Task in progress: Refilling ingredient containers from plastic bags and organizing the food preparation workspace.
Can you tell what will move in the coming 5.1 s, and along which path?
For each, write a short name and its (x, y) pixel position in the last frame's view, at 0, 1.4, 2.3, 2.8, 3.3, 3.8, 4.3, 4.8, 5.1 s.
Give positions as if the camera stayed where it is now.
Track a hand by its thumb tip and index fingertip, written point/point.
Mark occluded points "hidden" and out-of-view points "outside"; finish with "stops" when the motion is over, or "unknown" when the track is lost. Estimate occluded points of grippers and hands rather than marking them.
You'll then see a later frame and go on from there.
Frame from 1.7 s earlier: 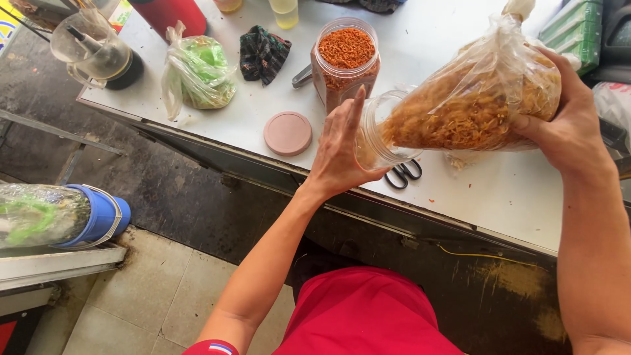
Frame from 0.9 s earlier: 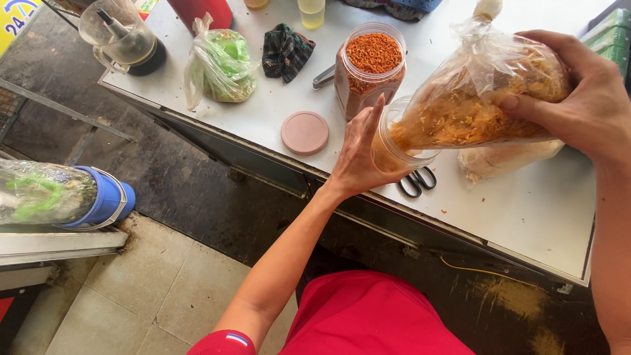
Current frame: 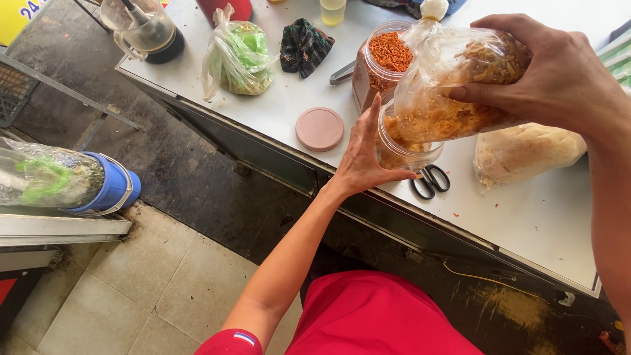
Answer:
clear plastic bag of fried shallots: (458, 84) (474, 78) (448, 91) (466, 93) (466, 84) (464, 81) (462, 78) (469, 75) (478, 72)
clear jar of golden fried shallots: (406, 143) (416, 145) (410, 156) stops
left hand: (415, 182)/(374, 98) (422, 176)/(388, 92) (424, 145)/(404, 74) (412, 91)/(402, 62) (406, 75)/(393, 47) (423, 90)/(397, 36) (435, 131)/(424, 79) (438, 133)/(428, 72) (430, 135)/(407, 48)
right hand: (459, 99)/(483, 28) (472, 100)/(504, 18) (478, 105)/(486, 23) (570, 79)/(552, 83) (484, 98)/(472, 88) (459, 102)/(461, 94) (470, 88)/(464, 84) (488, 70)/(476, 62) (498, 64)/(480, 55)

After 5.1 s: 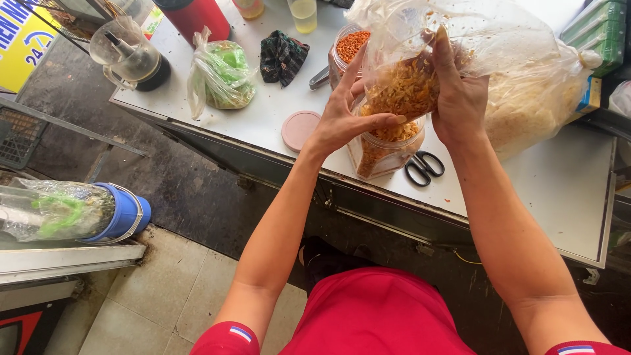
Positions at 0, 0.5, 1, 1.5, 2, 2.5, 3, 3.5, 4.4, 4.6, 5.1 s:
clear plastic bag of fried shallots: (429, 57) (438, 58) (457, 61) (466, 62) outside outside outside outside outside outside outside
clear jar of golden fried shallots: (386, 149) (389, 136) (396, 140) (394, 147) (515, 189) (565, 231) (556, 225) (547, 218) (546, 201) (550, 198) (550, 198)
left hand: (396, 123)/(365, 44) (396, 170)/(355, 85) (400, 166)/(370, 90) (401, 175)/(370, 100) (511, 227)/(526, 133) (569, 262)/(616, 176) (565, 257)/(607, 175) (563, 249)/(602, 168) (578, 226)/(616, 133) outside outside
right hand: (443, 47)/(430, 41) (446, 51)/(434, 48) (456, 57)/(449, 52) (471, 59)/(466, 42) outside outside outside outside outside outside outside

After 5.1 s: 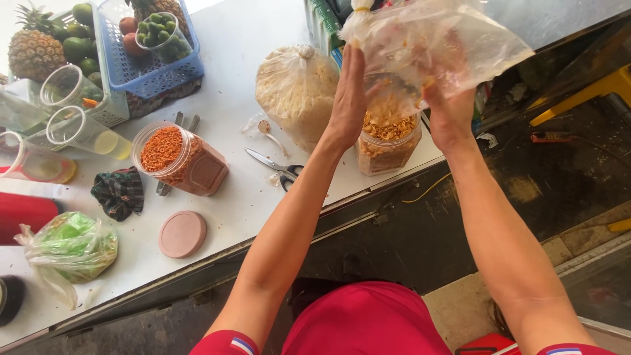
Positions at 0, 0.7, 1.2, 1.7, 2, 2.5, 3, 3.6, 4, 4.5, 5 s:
clear plastic bag of fried shallots: (429, 54) (110, 136) outside outside outside outside outside hidden hidden hidden hidden
left hand: (358, 64)/(347, 41) (110, 155)/(155, 123) outside outside outside outside outside outside outside (125, 226)/(105, 196) (202, 170)/(127, 149)
right hand: (431, 89)/(452, 31) (339, 127)/(332, 124) (129, 290)/(132, 283) outside outside outside outside (122, 240)/(131, 231) (192, 197)/(203, 190) (227, 142)/(230, 137) (265, 160)/(272, 154)

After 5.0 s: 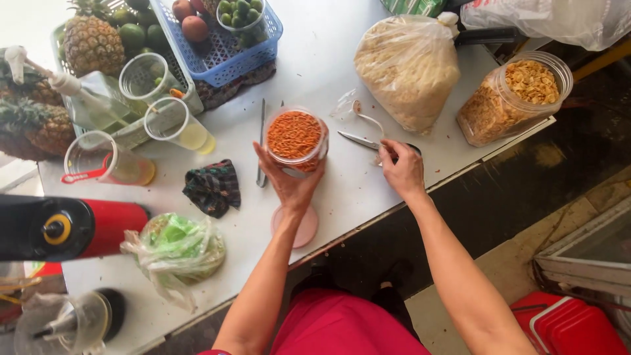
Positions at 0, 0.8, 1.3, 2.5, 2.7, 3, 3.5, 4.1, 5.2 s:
clear jar of orange dried shrimp: (295, 143) (293, 149) (279, 154) (272, 157) (268, 158) (269, 158) (267, 170) (267, 170) (524, 184)
round pink lid: (298, 225) (298, 225) (298, 225) (298, 225) (298, 225) (298, 225) (302, 227) (296, 135) (498, 156)
white plastic spoon: (370, 119) (364, 108) (272, 138) (267, 141) (261, 139) (263, 142) (278, 146) hidden hidden
left hand: (324, 163)/(251, 146) (313, 182)/(253, 141) (296, 191)/(245, 140) (296, 190)/(246, 138) (295, 190)/(243, 139) (297, 190)/(245, 138) (314, 252)/(282, 198) (314, 173)/(266, 111) (521, 223)/(479, 136)
right hand: (381, 147)/(383, 140) (371, 129)/(377, 128) (295, 147)/(294, 145) (287, 153)/(277, 148) (283, 152)/(274, 148) (288, 151)/(278, 146) (324, 130)/(319, 121) (280, 135)/(276, 109) (548, 165)/(540, 117)

